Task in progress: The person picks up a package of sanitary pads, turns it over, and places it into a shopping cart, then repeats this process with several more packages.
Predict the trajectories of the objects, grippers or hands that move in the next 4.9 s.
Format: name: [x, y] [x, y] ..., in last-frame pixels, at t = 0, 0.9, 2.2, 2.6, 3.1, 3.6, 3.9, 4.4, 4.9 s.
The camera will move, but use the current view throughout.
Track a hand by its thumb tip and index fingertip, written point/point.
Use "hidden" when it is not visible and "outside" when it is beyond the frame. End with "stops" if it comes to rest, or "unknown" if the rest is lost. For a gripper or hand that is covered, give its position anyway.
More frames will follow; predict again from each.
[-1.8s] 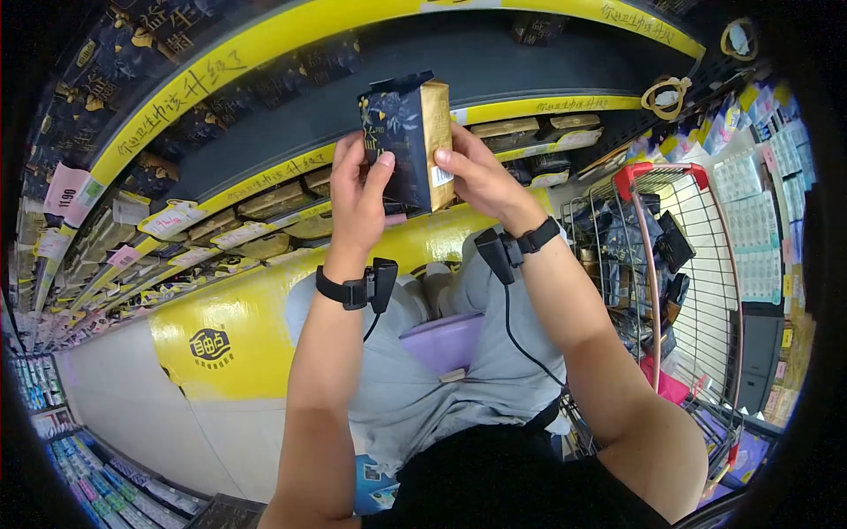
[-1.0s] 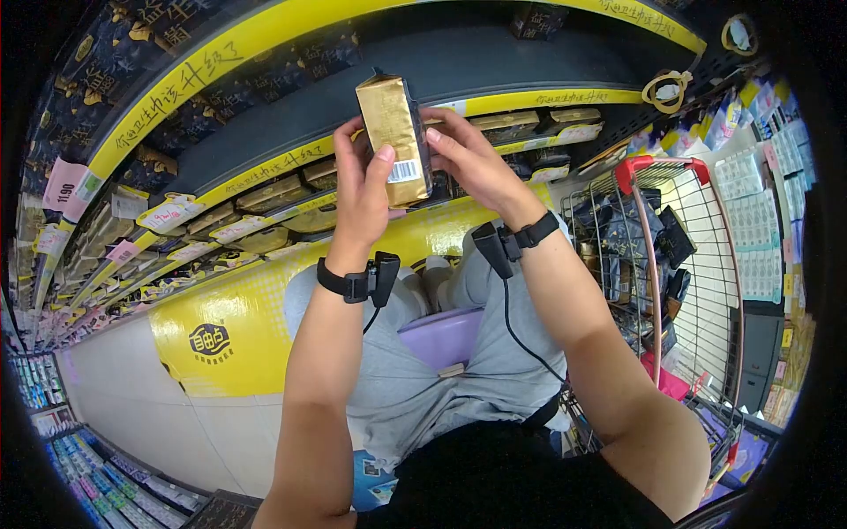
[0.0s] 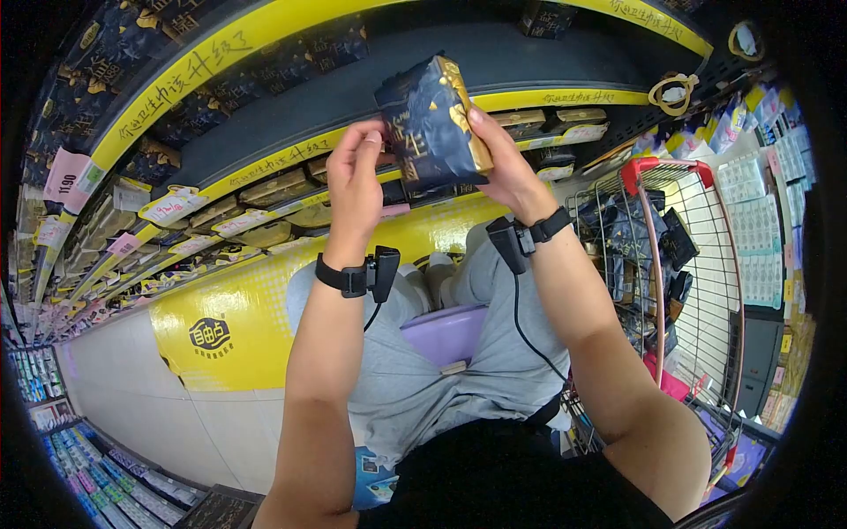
navy and gold sanitary pad package: [434, 128] [403, 112] [296, 121] [182, 139] [148, 171] [181, 160] [191, 146] [178, 150] [166, 164]
left hand: [378, 134]/[385, 124] [370, 131]/[364, 112] [322, 127]/[263, 122] [203, 143]/[155, 159] [173, 175]/[134, 201] [193, 168]/[141, 155] [203, 133]/[165, 130] [168, 165]/[158, 120] [150, 183]/[147, 142]
right hand: [463, 111]/[440, 107] [464, 110]/[444, 99] [438, 141]/[423, 137] [427, 160]/[417, 156] [409, 191]/[403, 183] [404, 206]/[398, 192] [405, 213]/[398, 196] [410, 216]/[402, 198] [409, 227]/[402, 202]

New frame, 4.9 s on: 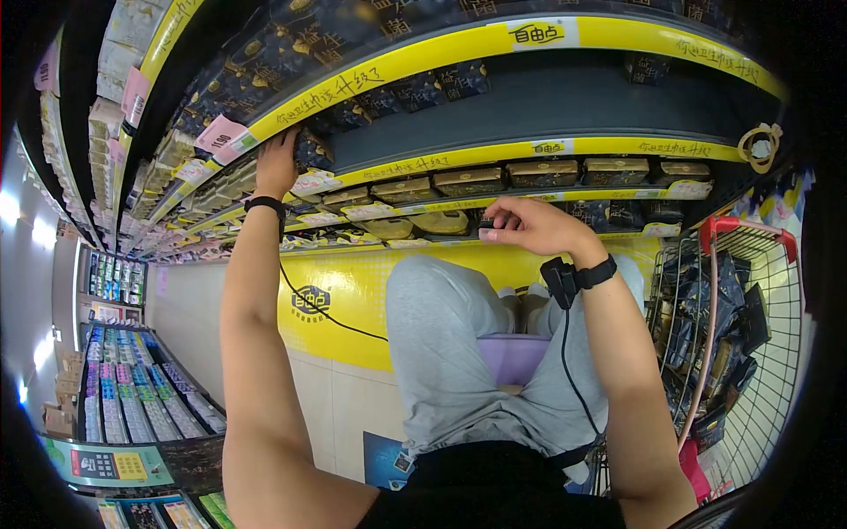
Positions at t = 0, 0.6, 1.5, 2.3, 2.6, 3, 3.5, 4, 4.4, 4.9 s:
navy and gold sanitary pad package: hidden hidden hidden hidden hidden hidden [728, 312] [758, 246] [496, 191] [472, 173]
left hand: [295, 159]/[297, 127] [298, 154]/[284, 141] [374, 157]/[361, 145] [409, 243]/[479, 256] [432, 159]/[472, 168] [495, 164]/[495, 177] [542, 172]/[534, 181] [552, 184]/[544, 187] [463, 167]/[480, 129] [436, 146]/[442, 132]
right hand: [491, 239]/[493, 219] [491, 240]/[493, 220] [490, 238]/[492, 219] [483, 200]/[484, 186] [558, 127]/[556, 130] [760, 228]/[755, 232] [697, 326]/[721, 314] [774, 238]/[760, 229] [510, 188]/[492, 199] [490, 158]/[488, 148]

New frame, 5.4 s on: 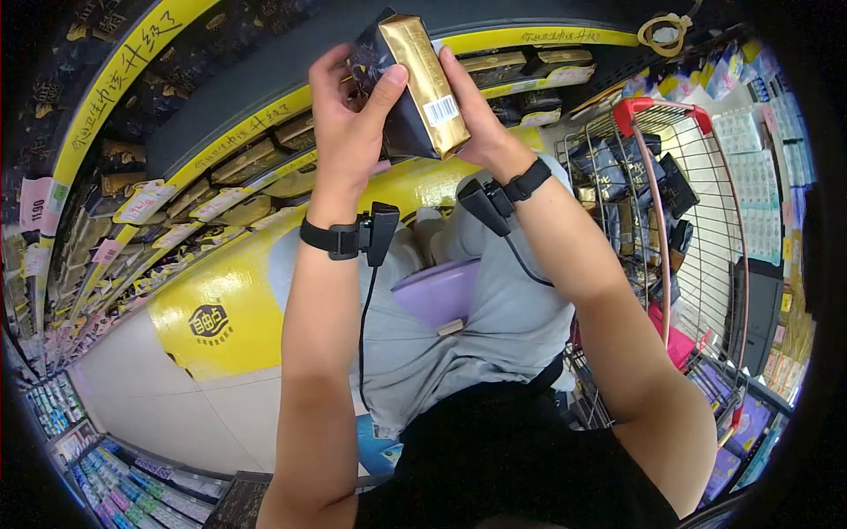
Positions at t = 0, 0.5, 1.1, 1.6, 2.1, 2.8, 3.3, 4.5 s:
navy and gold sanitary pad package: [410, 87] [380, 99] [357, 98] [322, 111] [162, 130] [142, 131] [139, 131] [125, 137]
left hand: [400, 71]/[352, 48] [376, 93]/[337, 70] [321, 86]/[329, 76] [371, 125]/[291, 70] [173, 112]/[119, 139] [150, 120]/[95, 146] [149, 123]/[94, 144] outside
right hand: [434, 55]/[390, 64] [402, 71]/[386, 54] [395, 81]/[380, 49] [386, 78]/[358, 63] [370, 100]/[362, 98] [342, 138]/[346, 134] [343, 146]/[348, 139] [354, 162]/[361, 160]

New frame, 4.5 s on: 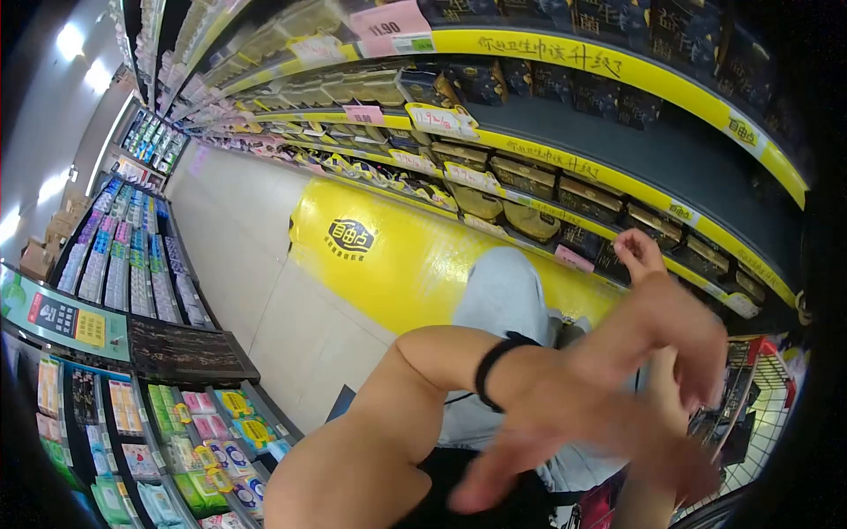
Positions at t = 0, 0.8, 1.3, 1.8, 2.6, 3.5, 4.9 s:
navy and gold sanitary pad package: hidden hidden hidden [746, 402] [666, 244] [660, 186] [660, 186]
left hand: [653, 433]/[708, 394] [709, 284]/[714, 296] [640, 118]/[660, 147] [661, 159]/[664, 179] [680, 246]/[705, 186] [645, 183]/[642, 164] [655, 221]/[648, 162]
right hand: [616, 245]/[618, 247] [662, 236]/[660, 232] [782, 380]/[774, 380] [733, 414]/[751, 419] [699, 223]/[666, 222] [642, 203]/[662, 178] [674, 196]/[662, 186]

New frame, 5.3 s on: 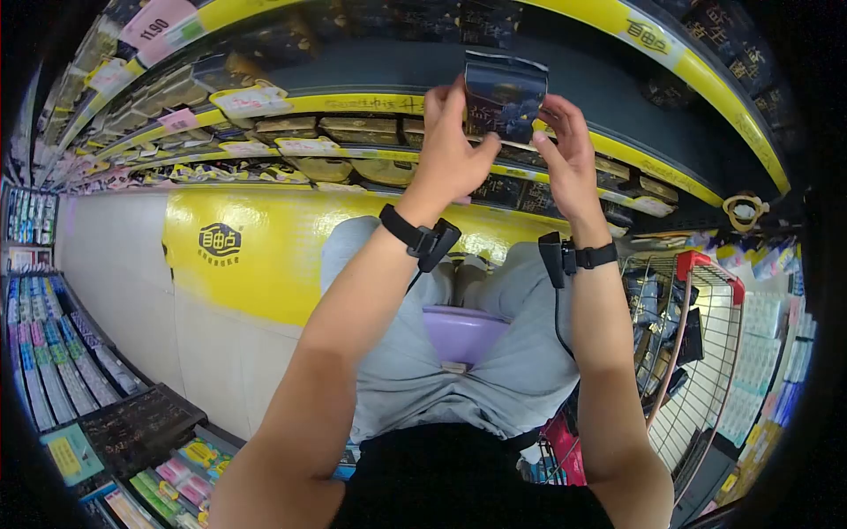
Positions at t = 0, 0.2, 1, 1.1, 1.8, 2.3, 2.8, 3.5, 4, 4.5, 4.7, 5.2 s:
navy and gold sanitary pad package: [503, 97] [488, 89] [296, 52] [279, 55] [255, 60] [259, 66] stops
navy and gold sanitary pad package: hidden hidden hidden hidden hidden hidden hidden hidden hidden hidden [641, 353] [666, 355]
left hand: [492, 133]/[472, 77] [518, 134]/[462, 72] [337, 61]/[267, 73] [318, 61]/[251, 74] [305, 60]/[246, 46] [326, 83]/[265, 56] [370, 304]/[396, 287] [476, 122]/[523, 145] [475, 100]/[523, 122] [502, 102]/[537, 127] [530, 107]/[559, 133] [554, 112]/[574, 137]
right hand: [534, 134]/[543, 95] [535, 137]/[532, 96] [477, 187]/[466, 148] [471, 192]/[461, 155] [446, 207]/[438, 179] [450, 213]/[445, 187] [461, 215]/[458, 192] [514, 171]/[515, 155] [696, 165]/[686, 168] [671, 339]/[669, 349] [643, 356]/[643, 367] [673, 356]/[666, 357]

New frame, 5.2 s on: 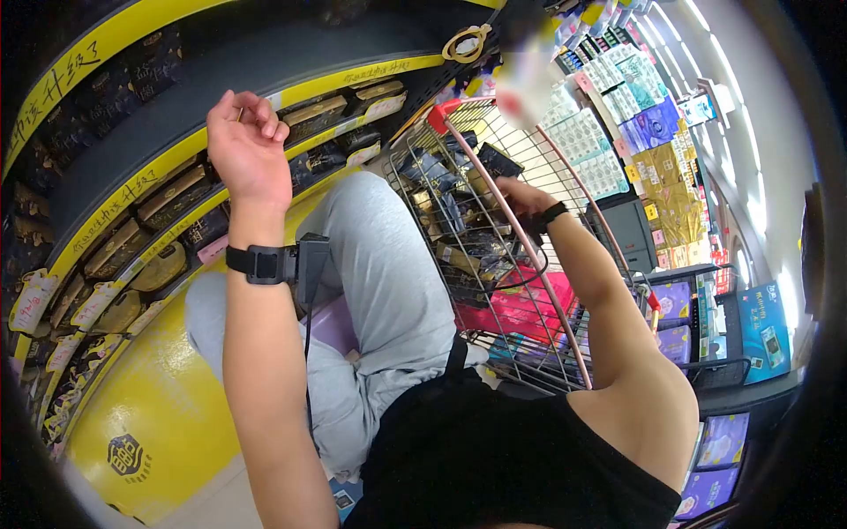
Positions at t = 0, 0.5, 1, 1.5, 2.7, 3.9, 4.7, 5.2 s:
navy and gold sanitary pad package: [488, 192] [407, 112] [187, 172] [219, 164] [222, 131] [218, 148] [181, 143] [91, 135]
left hand: [224, 96]/[252, 101] [220, 105]/[247, 110] [124, 165]/[136, 160] [163, 145]/[183, 140] [175, 141]/[181, 137] [226, 145]/[215, 138] [217, 143]/[142, 134] [105, 126]/[44, 135]
right hand: [494, 186]/[491, 193] [454, 107]/[396, 92] [205, 121]/[158, 155] [223, 129]/[195, 161] [239, 109]/[223, 109] [226, 142]/[208, 127] [223, 150]/[202, 114] [244, 119]/[250, 89]

